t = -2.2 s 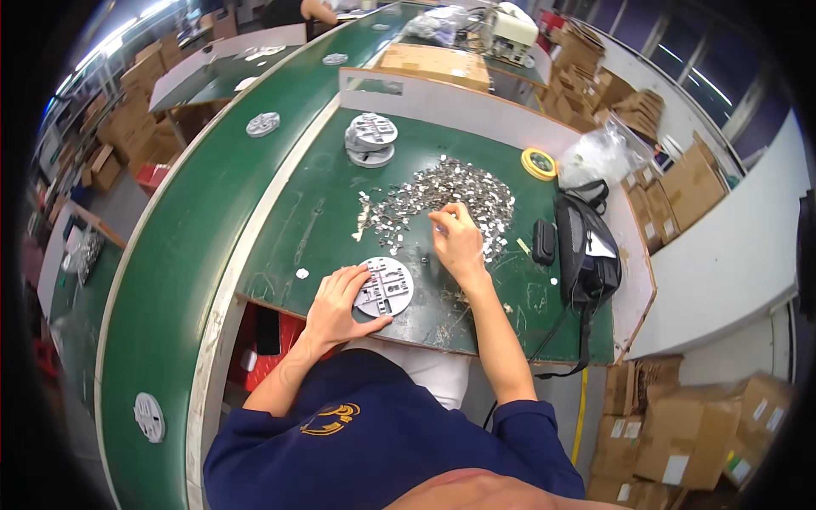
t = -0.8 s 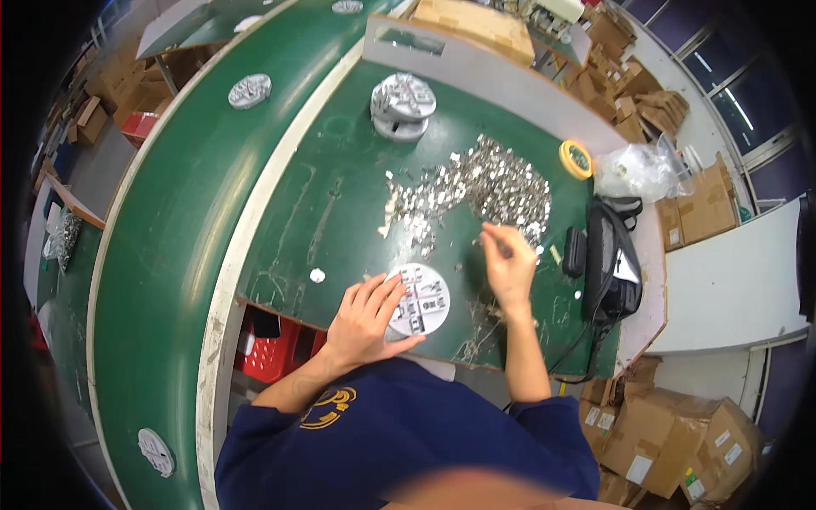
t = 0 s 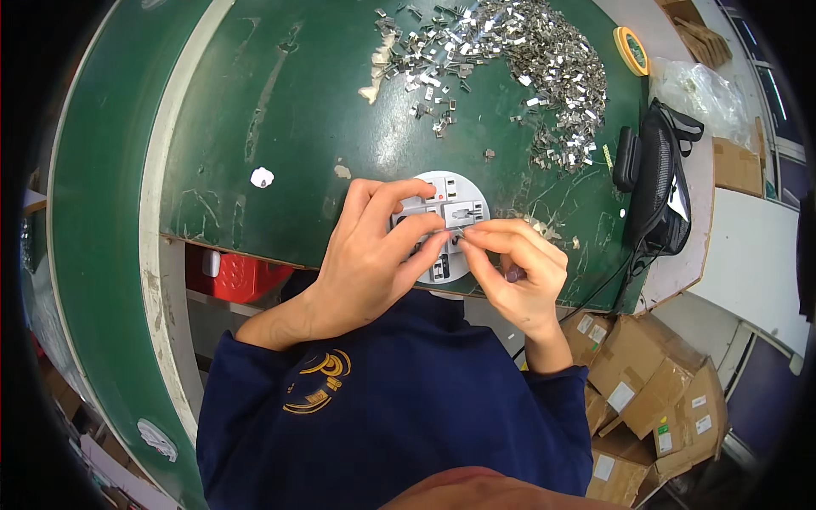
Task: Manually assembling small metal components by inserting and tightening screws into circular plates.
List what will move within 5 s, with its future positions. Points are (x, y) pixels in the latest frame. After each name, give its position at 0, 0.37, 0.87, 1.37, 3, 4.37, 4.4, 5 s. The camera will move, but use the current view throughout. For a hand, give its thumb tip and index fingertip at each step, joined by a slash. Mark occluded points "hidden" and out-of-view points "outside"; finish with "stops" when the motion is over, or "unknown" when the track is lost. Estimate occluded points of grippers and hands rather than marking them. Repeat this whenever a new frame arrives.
round gray plastic plate: (440, 227) (440, 224) (443, 225) (437, 225) (437, 224) (435, 219) (435, 220) (134, 34)
small screwdriver with purple-tipped handle: (514, 270) (515, 266) (510, 263) (494, 245) (469, 243) (551, 233) (563, 223) (526, 171)
small metal clip: (458, 233) (457, 229) (456, 230) (436, 226) (432, 219) hidden hidden hidden
left hand: (431, 242)/(442, 224) (436, 237)/(441, 222) (436, 235)/(439, 221) (419, 237)/(418, 225) (418, 229)/(412, 219) (434, 274)/(441, 172) (432, 275)/(441, 172) (199, 23)/(132, 26)
right hand: (464, 242)/(469, 232) (465, 241)/(470, 230) (463, 239)/(465, 230) (458, 233)/(449, 221) (447, 227)/(448, 221) (509, 243)/(527, 260) (532, 231)/(540, 256) (575, 101)/(574, 143)

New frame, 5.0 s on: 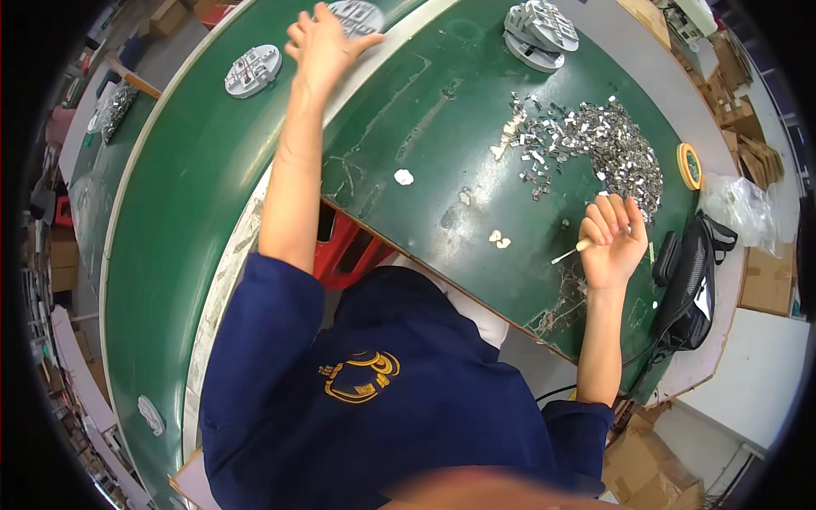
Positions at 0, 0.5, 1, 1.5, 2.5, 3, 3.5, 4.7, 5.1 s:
round gray plastic plate: (353, 19) (336, 39) stops
round gray plastic plate: (252, 71) (257, 54) (506, 224) (516, 247) (526, 260) stops
small screwdriver with purple-tipped handle: (587, 244) (595, 224) (584, 231) (584, 216) (581, 239) (589, 257) (575, 283) (572, 274) (574, 272)
small metal clip: hidden hidden hidden (562, 205) (541, 240) (546, 236) (544, 257) stops
left hand: (374, 41)/(318, 7) (281, 61)/(221, 40) (482, 268)/(528, 183) (497, 292)/(542, 216) (525, 242)/(534, 232) (520, 253)/(528, 233) (509, 265)/(526, 248) (503, 262)/(513, 251) (510, 255)/(521, 245)
right hand: (631, 195)/(625, 228) (573, 221)/(576, 210) (566, 226)/(570, 219) (565, 210)/(569, 205) (542, 239)/(539, 244) (551, 244)/(554, 236) (552, 263)/(556, 256) (542, 255)/(540, 254) (546, 251)/(542, 250)

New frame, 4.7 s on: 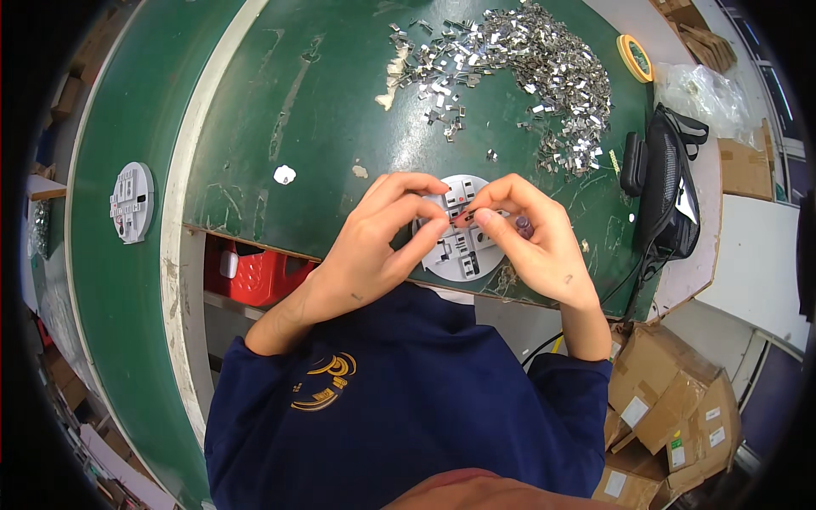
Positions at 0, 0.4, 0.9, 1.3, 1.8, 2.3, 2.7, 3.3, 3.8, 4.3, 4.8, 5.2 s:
small screwdriver with purple-tipped handle: (523, 227) (525, 223) (536, 217) (533, 212) (532, 209) (533, 209) (539, 212) (543, 226) (534, 211) (504, 236) (490, 256) (530, 218)
small metal clip: (471, 215) (474, 212) (485, 202) (483, 200) (481, 197) (481, 196) (485, 201) (485, 217) (474, 211) (457, 218) (454, 218) hidden
left hand: (434, 233)/(442, 218) (440, 221)/(449, 207) (444, 228)/(455, 213) (442, 233)/(450, 222) (443, 223)/(452, 210) (441, 221)/(453, 207) (440, 228)/(446, 216) (448, 223)/(452, 211) (453, 224)/(458, 211) (440, 228)/(440, 216) (441, 226)/(440, 214) (443, 251)/(440, 204)
right hand: (477, 215)/(476, 211) (482, 207)/(478, 205) (493, 199)/(490, 196) (491, 199)/(486, 199) (490, 195)/(483, 192) (490, 193)/(485, 191) (492, 197)/(486, 195) (493, 222)/(491, 214) (487, 214)/(485, 205) (476, 220)/(473, 215) (481, 227)/(465, 217) (474, 211)/(482, 216)

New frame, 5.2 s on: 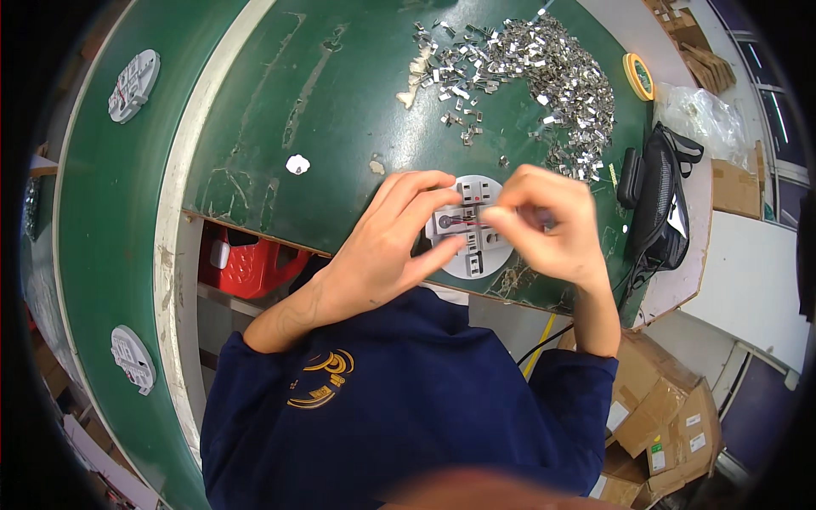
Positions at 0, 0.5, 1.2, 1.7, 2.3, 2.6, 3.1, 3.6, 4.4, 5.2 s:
round gray plastic plate: (468, 227) (469, 226) (462, 12) outside outside outside outside hidden hidden hidden
round gray plastic plate: (133, 85) (133, 85) (133, 85) (133, 85) (154, 89) (421, 183) (456, 224) stops
small screwdriver with purple-tipped handle: (543, 218) (543, 203) (565, 170) (543, 162) (528, 136) (497, 109) (505, 116) (506, 126) (549, 210) (525, 219)
small metal clip: hidden hidden hidden hidden hidden hidden (475, 118) (476, 124) (481, 198) (475, 209)
left hand: (454, 246)/(456, 199) (465, 281)/(460, 180) (467, 55)/outside outside (190, 95)/(168, 49) (400, 238)/(471, 164) (433, 271)/(478, 182) (439, 271)/(465, 176) (466, 211)/(471, 186) (456, 220)/(463, 209)
right hand: (489, 208)/(497, 214) (558, 175)/(552, 229) (621, 120)/(615, 154) (591, 111)/(585, 132) (510, 131)/(515, 125) (479, 108)/(486, 107) (488, 118)/(492, 108) (486, 127)/(489, 119) (482, 208)/(484, 191) (485, 214)/(488, 206)

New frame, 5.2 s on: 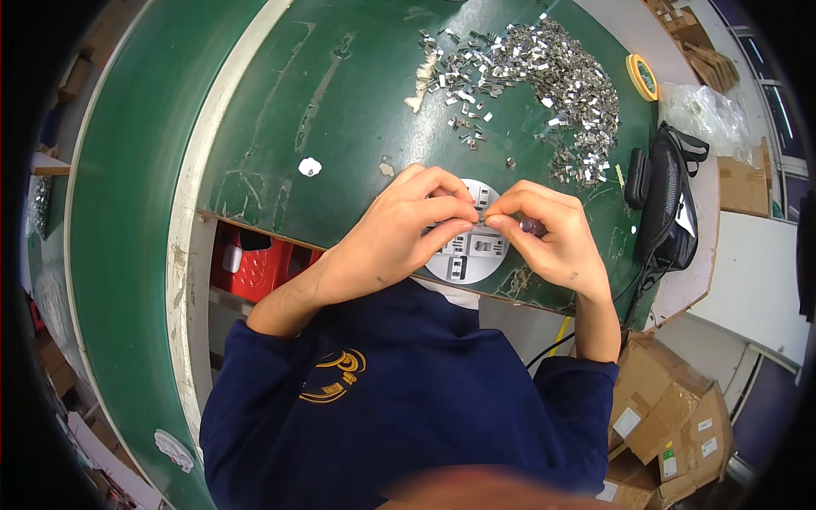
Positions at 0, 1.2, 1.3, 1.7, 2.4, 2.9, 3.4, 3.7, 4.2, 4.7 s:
small screwdriver with purple-tipped handle: (532, 227) (495, 226) (559, 221) (547, 209) (538, 205) (501, 152) (539, 233) (554, 213) (543, 215) (526, 238)
small metal clip: (482, 218) (461, 217) hidden hidden hidden hidden hidden hidden hidden hidden
small metal clip: hidden hidden hidden hidden hidden (468, 141) (474, 198) (494, 189) (493, 193) (461, 207)
left hand: (464, 230)/(470, 218) (446, 231)/(456, 205) (451, 258)/(457, 196) (459, 287)/(461, 185) (461, 286)/(459, 186) (462, 288)/(460, 186) (455, 211)/(461, 190) (449, 201)/(455, 186) (379, 180)/(381, 162) (442, 205)/(450, 189)
right hand: (493, 223)/(495, 215) (482, 222)/(498, 227) (503, 208)/(527, 228) (556, 165)/(544, 230) (570, 174)/(534, 221) (478, 145)/(476, 132) (483, 201)/(480, 186) (500, 203)/(499, 188) (501, 203)/(497, 191) (462, 219)/(462, 199)

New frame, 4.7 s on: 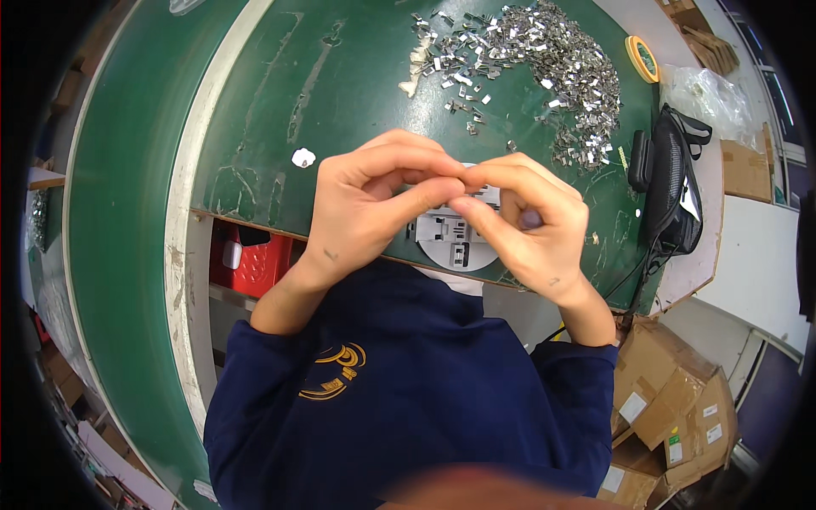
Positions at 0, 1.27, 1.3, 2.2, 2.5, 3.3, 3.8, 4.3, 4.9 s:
round gray plastic plate: (460, 218) (466, 217) (466, 217) (462, 220) (462, 219) (465, 218) (469, 221) (401, 106) (177, 36)
round gray plastic plate: (186, 4) (186, 4) (186, 4) (186, 4) (186, 4) (186, 4) (186, 4) (186, 4) (132, 127)
small screwdriver with purple-tipped handle: (528, 219) (536, 267) (536, 267) (499, 249) (474, 242) hidden hidden (569, 178) (556, 142)
small metal clip: (460, 189) (495, 219) (495, 219) (464, 212) (459, 204) hidden hidden hidden hidden
left hand: (441, 187)/(448, 170) (466, 222)/(472, 211) (466, 221)/(471, 211) (449, 219)/(444, 209) (446, 211)/(447, 196) (457, 266)/(469, 164) (456, 269)/(471, 166) (397, 165)/(362, 40) (149, 98)/(112, 108)
right hand: (462, 202)/(461, 180) (496, 224)/(504, 218) (495, 223)/(503, 217) (489, 226)/(484, 213) (490, 221)/(482, 214) (600, 199)/(563, 252) (573, 212)/(528, 256) (650, 119)/(621, 166) (523, 137)/(524, 130)

